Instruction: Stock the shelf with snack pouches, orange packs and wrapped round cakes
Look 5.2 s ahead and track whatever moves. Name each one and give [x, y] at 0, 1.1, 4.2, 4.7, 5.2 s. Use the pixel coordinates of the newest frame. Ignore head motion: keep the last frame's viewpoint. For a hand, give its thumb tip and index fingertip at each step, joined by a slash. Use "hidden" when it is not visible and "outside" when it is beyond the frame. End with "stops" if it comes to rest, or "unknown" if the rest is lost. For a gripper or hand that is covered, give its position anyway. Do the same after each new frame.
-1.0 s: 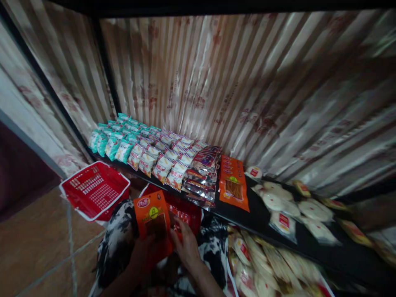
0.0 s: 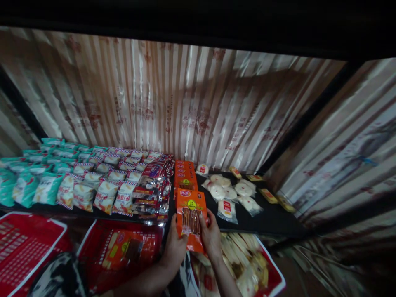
orange snack pack: [192, 220] [187, 199] stops
orange snack pack: [125, 250] [125, 250] hidden hidden [143, 242]
left hand: [183, 235]/[178, 216] [186, 211]/[182, 201] unknown
right hand: [202, 213]/[204, 208] [193, 193]/[197, 189] unknown

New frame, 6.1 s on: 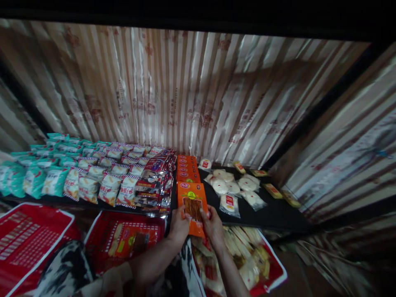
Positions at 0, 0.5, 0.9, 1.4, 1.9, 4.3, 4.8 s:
orange snack pack: [192, 209] [192, 201] stops
left hand: [186, 217]/[184, 205] [187, 204]/[186, 197] [187, 207]/[185, 198] [190, 215]/[187, 200] [191, 219]/[195, 205] unknown
right hand: [203, 209]/[203, 208] [204, 199]/[205, 194] [203, 200]/[204, 196] [202, 200]/[203, 196] [200, 200]/[202, 194] [121, 277]/[119, 276] [157, 257]/[156, 241]

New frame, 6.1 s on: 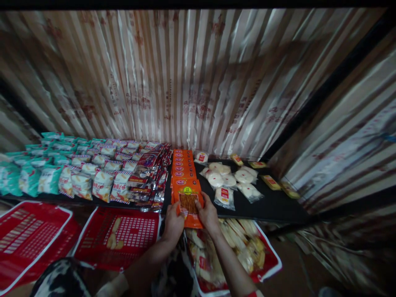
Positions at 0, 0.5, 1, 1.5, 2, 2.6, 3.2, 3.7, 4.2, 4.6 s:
left hand: [180, 213]/[179, 203] [180, 211]/[179, 201] [182, 220]/[179, 203] [186, 210]/[187, 196] [188, 211]/[187, 195] [198, 194]/[193, 181] stops
right hand: [198, 200]/[202, 193] [197, 198]/[199, 192] [194, 200]/[197, 193] [194, 200]/[197, 194] [196, 194]/[196, 191] [202, 175]/[200, 172] [201, 173]/[197, 171] [199, 172]/[195, 171] [196, 171]/[194, 170] [195, 163]/[193, 162]

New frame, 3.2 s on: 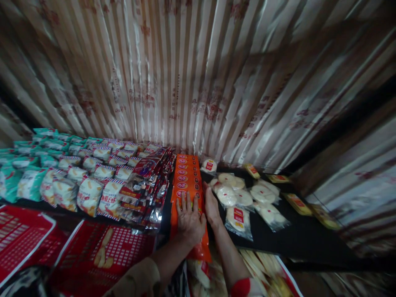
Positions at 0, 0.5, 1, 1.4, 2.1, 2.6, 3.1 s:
orange snack pack: [190, 226] [190, 225] [187, 224] [188, 226] [183, 222] [181, 220] [178, 216]
left hand: [205, 213]/[197, 197] [203, 213]/[197, 195] [202, 214]/[195, 196] [203, 212]/[195, 196] [197, 209]/[191, 194] [193, 210]/[190, 197] [189, 208]/[187, 200]
right hand: [209, 187]/[204, 182] [206, 186]/[201, 183] [203, 185]/[200, 181] [201, 173]/[199, 171] [197, 171]/[196, 171] [176, 169]/[176, 163] [175, 170]/[175, 163]

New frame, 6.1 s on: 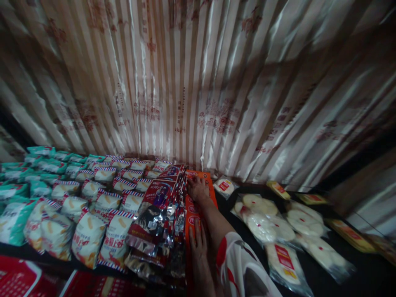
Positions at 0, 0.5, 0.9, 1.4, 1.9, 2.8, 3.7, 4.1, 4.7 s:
orange snack pack: [200, 257] [200, 256] [208, 262] [208, 268] [207, 267] [207, 269] [207, 268] [208, 268] [204, 271]
left hand: [219, 249]/[213, 237] [219, 245]/[211, 227] [226, 250]/[213, 225] [222, 249]/[209, 226] [224, 253]/[214, 230] outside/[220, 277] outside/[215, 274] outside/[212, 275] outside
right hand: [188, 184]/[188, 179] [191, 185]/[188, 179] [221, 214]/[215, 206] [228, 241]/[222, 230] [230, 242]/[222, 232] [240, 241]/[227, 223] [228, 227]/[219, 213] [243, 254]/[229, 235] outside

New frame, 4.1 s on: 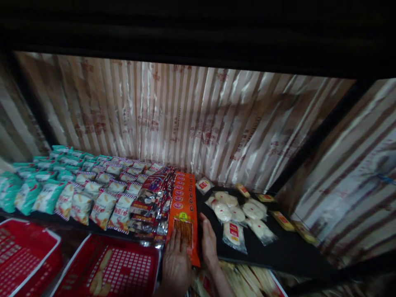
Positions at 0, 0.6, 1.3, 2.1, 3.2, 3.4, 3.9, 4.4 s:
left hand: [186, 251]/[186, 238] [180, 293]/[186, 275] outside outside outside outside outside outside
right hand: [205, 221]/[201, 215] [217, 266]/[208, 257] outside outside outside outside outside outside

